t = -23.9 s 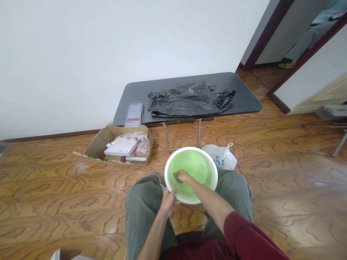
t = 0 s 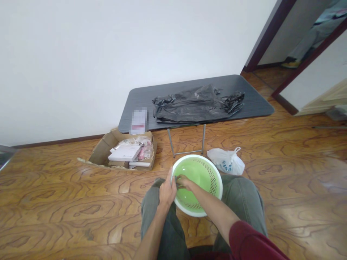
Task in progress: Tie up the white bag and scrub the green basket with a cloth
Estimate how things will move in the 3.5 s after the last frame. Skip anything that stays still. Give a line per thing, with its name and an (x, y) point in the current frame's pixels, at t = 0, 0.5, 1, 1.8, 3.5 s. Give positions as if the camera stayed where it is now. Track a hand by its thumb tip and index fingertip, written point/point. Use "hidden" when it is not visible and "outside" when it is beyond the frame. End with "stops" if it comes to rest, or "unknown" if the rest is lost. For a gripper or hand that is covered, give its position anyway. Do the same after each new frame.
small gray cloth: hidden (187, 166) (183, 193) (183, 191) (198, 198)
left hand: (172, 178)/(169, 168) (172, 178)/(168, 169) (171, 179)/(166, 169) (173, 180)/(168, 172) (175, 183)/(174, 182)

